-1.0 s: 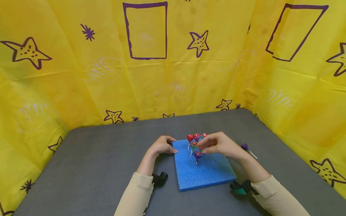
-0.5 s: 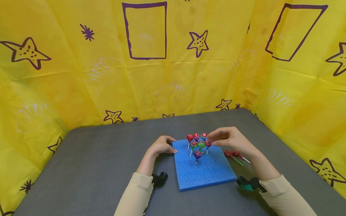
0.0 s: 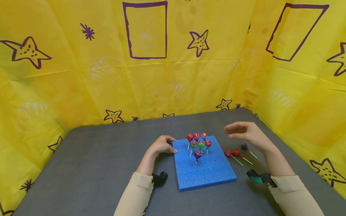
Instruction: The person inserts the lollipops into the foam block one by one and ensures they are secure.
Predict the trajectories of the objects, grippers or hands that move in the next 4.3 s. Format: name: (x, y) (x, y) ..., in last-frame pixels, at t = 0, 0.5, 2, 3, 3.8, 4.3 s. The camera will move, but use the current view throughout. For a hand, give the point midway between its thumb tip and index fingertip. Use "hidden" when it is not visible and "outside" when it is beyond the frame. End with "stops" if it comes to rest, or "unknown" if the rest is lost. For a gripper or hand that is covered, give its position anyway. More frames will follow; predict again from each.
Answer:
purple lollipop with white stick: (245, 146) (245, 146) (244, 146) (243, 144) (237, 134) (232, 130)
right hand: (226, 133) (239, 131) (240, 146) (239, 144) (235, 135) (229, 130)

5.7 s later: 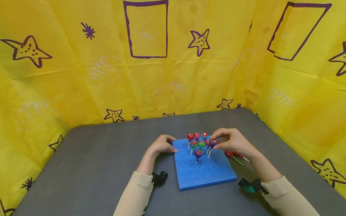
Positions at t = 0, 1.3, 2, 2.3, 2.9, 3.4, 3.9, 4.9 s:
purple lollipop with white stick: (212, 144) (208, 152) stops
right hand: (211, 144) (206, 153) (205, 154) (206, 154) (215, 143) (227, 142) (233, 146) (234, 151)

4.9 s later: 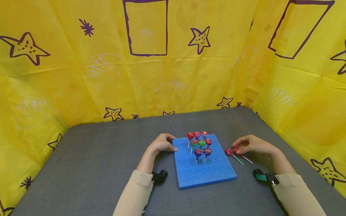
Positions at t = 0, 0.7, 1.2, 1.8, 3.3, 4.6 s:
red lollipop with white stick: (236, 150) (234, 145) (229, 140) (222, 141) (214, 149) (213, 151)
right hand: (234, 150) (234, 146) (228, 141) (221, 142) (213, 151) (211, 153)

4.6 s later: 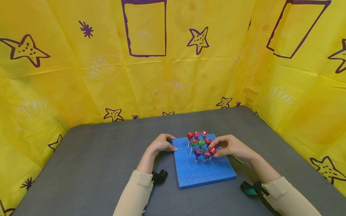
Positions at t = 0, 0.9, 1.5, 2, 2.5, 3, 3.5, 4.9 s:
red lollipop with green stick: (229, 152) (229, 152) (229, 152) (229, 152) (228, 151) (228, 150) (228, 151) (228, 140)
right hand: (211, 153) (219, 148) (226, 146) (228, 148) (228, 150) (227, 152) (227, 153) (225, 142)

